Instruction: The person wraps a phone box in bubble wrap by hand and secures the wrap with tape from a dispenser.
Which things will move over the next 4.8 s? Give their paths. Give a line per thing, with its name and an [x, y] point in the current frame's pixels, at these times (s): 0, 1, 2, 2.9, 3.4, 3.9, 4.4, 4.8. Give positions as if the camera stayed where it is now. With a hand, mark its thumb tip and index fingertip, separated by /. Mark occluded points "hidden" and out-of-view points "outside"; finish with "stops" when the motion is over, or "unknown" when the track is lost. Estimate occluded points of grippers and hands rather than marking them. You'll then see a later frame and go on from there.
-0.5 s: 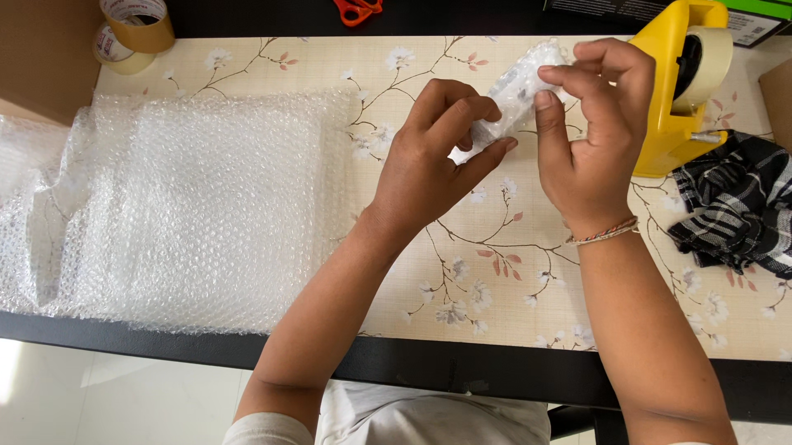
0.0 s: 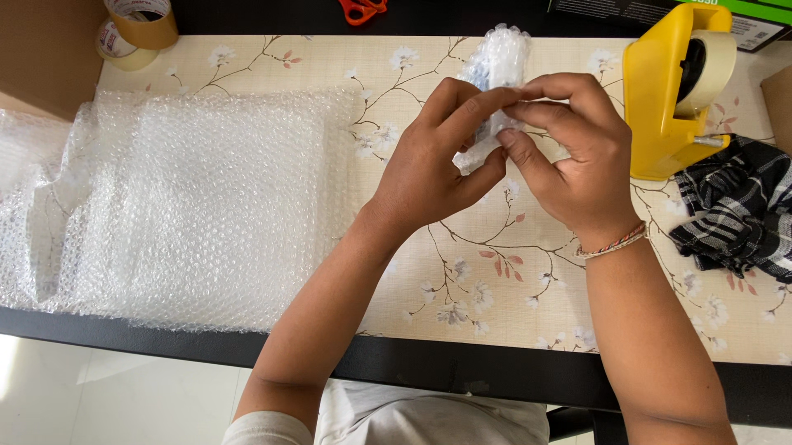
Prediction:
bubble-wrapped phone box: [491, 99] [498, 133] [509, 136] [506, 143] [510, 146] [511, 147] [503, 147] [504, 147]
left hand: [500, 148]/[514, 88] [526, 168]/[526, 122] [514, 159]/[530, 139] [522, 160]/[534, 140] [520, 162]/[534, 143] [525, 166]/[541, 146] [520, 167]/[536, 144] [525, 178]/[536, 150]
right hand: [505, 123]/[507, 102] [522, 123]/[539, 103] [710, 104]/[708, 119] [732, 145]/[722, 151] [696, 153]/[687, 167] [694, 165]/[684, 174] [637, 142]/[634, 140] [552, 133]/[548, 127]

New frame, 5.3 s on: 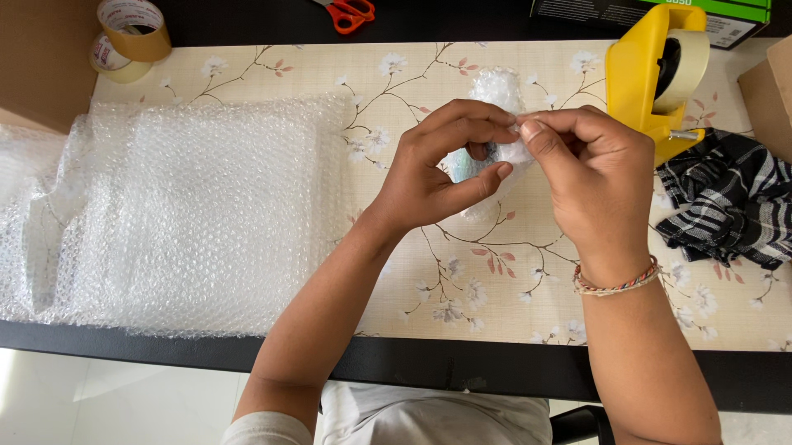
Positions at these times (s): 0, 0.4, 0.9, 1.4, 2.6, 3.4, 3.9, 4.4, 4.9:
bubble-wrapped phone box: [488, 141] [488, 140] [497, 141] [496, 136] [527, 142] [517, 163] [504, 139] [482, 134] [485, 124]
left hand: [509, 167]/[514, 141] [506, 168]/[507, 142] [517, 169]/[527, 132] [511, 155]/[517, 124] [497, 180]/[482, 155] [476, 150]/[466, 151] [480, 191]/[437, 126] [456, 172]/[429, 164] [417, 142]/[423, 165]
right hand: [524, 125]/[522, 119] [524, 126]/[523, 126] [534, 133]/[554, 99] [535, 121]/[536, 115] [537, 142]/[539, 129] [544, 154]/[549, 130] [544, 164]/[561, 130] [490, 167]/[524, 135] [494, 153]/[522, 126]

